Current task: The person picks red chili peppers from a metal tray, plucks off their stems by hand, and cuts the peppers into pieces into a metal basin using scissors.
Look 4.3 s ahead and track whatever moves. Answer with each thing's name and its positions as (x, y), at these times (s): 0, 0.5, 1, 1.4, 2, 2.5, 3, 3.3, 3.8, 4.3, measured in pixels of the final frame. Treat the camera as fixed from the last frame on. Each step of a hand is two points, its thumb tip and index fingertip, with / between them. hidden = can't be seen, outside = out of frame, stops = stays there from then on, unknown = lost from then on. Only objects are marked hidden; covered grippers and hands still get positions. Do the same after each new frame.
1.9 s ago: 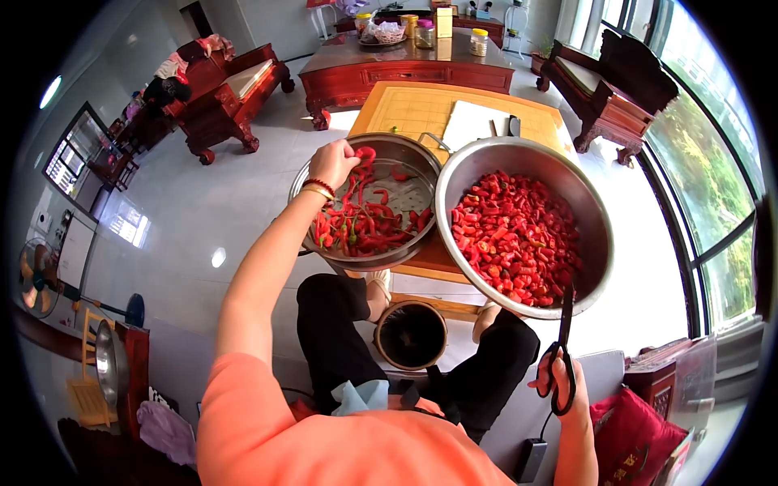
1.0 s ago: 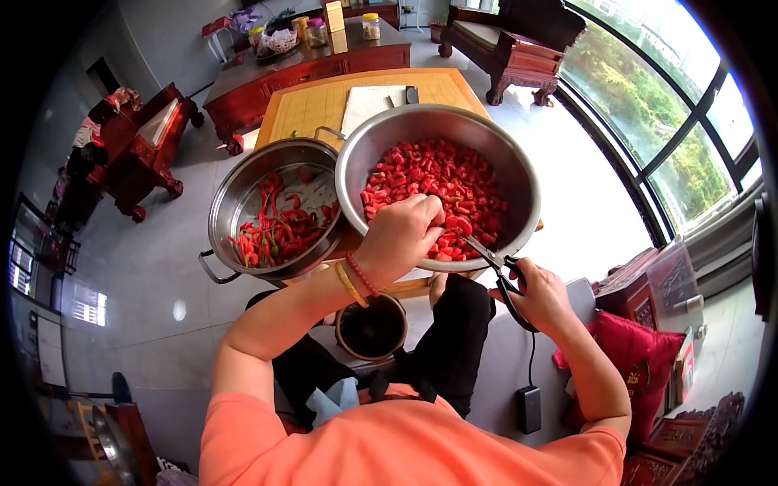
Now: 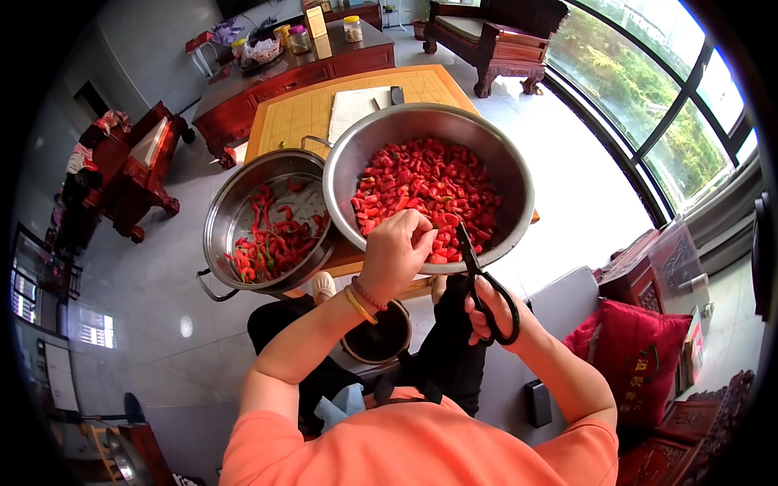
black scissors: (475, 272) (472, 284) (472, 290) (467, 290) (486, 283) (490, 276) (506, 272) (500, 274) (490, 277) (479, 284)
short red chili pepper: (294, 186) (294, 186) (294, 186) (294, 186) (294, 186) (294, 186) (296, 173) (298, 164) (397, 225) (428, 241)
left hand: (431, 232)/(422, 229) (435, 242)/(430, 236) (423, 234)/(421, 228) (433, 242)/(431, 237) (387, 318)/(386, 311) (272, 202)/(274, 201) (300, 181)/(298, 183) (288, 164)/(290, 161) (380, 222)/(384, 214) (408, 237)/(414, 231)
right hand: (478, 278)/(470, 307) (464, 298)/(468, 316) (472, 301)/(465, 326) (466, 302)/(465, 327) (489, 287)/(478, 314) (499, 282)/(482, 310) (513, 280)/(498, 306) (502, 282)/(491, 307) (478, 302)/(497, 290) (472, 302)/(484, 315)

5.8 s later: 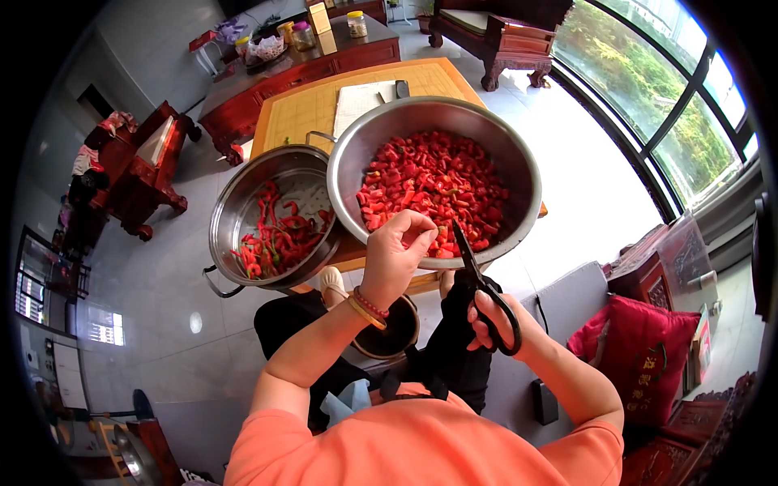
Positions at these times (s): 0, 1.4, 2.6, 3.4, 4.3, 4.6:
black scissors: (479, 281) (477, 282) (497, 270) (499, 274) (489, 288) (487, 285)
short red chili pepper: (438, 232) (442, 249) hidden hidden hidden hidden
long red chili pepper: hidden hidden (270, 188) (263, 179) (431, 224) (432, 249)
left hand: (433, 231)/(431, 229) (430, 248)/(429, 243) (262, 199)/(262, 196) (253, 186)/(252, 186) (391, 254)/(407, 244) (399, 264)/(417, 256)
right hand: (477, 291)/(473, 320) (472, 295)/(473, 322) (500, 283)/(491, 307) (499, 289)/(493, 305) (474, 311)/(489, 307) (472, 298)/(489, 303)

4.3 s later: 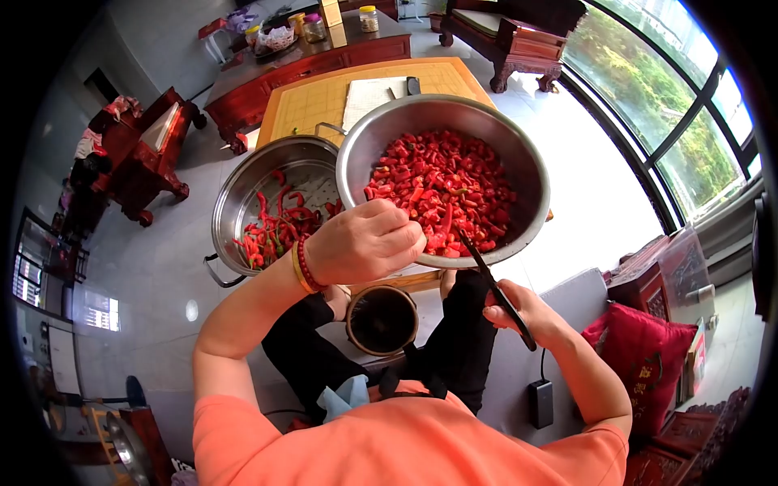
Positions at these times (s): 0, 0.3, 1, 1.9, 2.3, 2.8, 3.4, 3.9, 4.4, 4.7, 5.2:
black scissors: (496, 289) (494, 286) (484, 283) (481, 284) (489, 279) (499, 272) (516, 273) (504, 272) (469, 283) (483, 282) (496, 287)
long red chili pepper: (445, 222) (444, 248) (449, 237) (459, 237) hidden hidden hidden hidden hidden hidden hidden
red chili pepper with green stem: (278, 177) (278, 177) (278, 177) (278, 177) (278, 177) (278, 177) (276, 172) (274, 168) (368, 185) (428, 220) (457, 223)
left hand: (403, 251)/(420, 241) (410, 261)/(429, 254) (420, 240)/(438, 232) (446, 239)/(454, 234) (438, 247)/(445, 244) (348, 280)/(350, 275) (275, 171)/(278, 168) (276, 165)/(276, 164) (360, 186)/(370, 180) (424, 211)/(433, 205) (447, 223)/(455, 222)
right hand: (480, 311)/(494, 308) (479, 298)/(495, 305) (487, 298)/(485, 322) (480, 295)/(479, 320) (491, 288)/(485, 316) (507, 278)/(489, 304) (523, 280)/(504, 307) (512, 281)/(494, 306) (461, 305)/(468, 310) (468, 305)/(490, 299) (481, 309)/(502, 300)

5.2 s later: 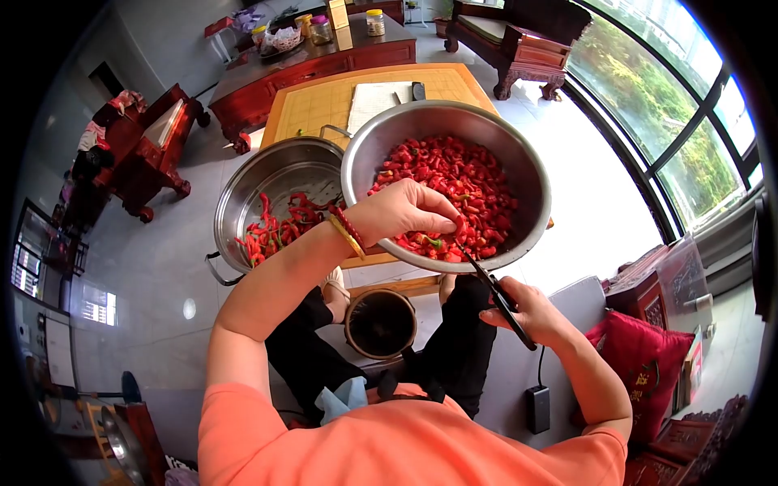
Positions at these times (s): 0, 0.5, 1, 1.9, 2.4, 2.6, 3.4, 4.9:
black scissors: (496, 292) (497, 279) (499, 280) (499, 294) (483, 296) (485, 292) (485, 289) (514, 274)
red chili pepper with green stem: (459, 228) (455, 227) (465, 233) (464, 246) (454, 240) hidden hidden hidden
left hand: (450, 228)/(458, 227) (437, 229)/(423, 232) (440, 252)/(434, 255) (440, 257)/(440, 256) (447, 239)/(438, 242) (451, 245)/(442, 248) (449, 247)/(443, 250) (311, 191)/(311, 192)
right hand: (481, 313)/(501, 305) (482, 299)/(507, 291) (481, 312)/(507, 286) (484, 304)/(503, 311) (480, 314)/(480, 328) (482, 309)/(481, 325) (483, 300)/(483, 325) (522, 283)/(503, 306)

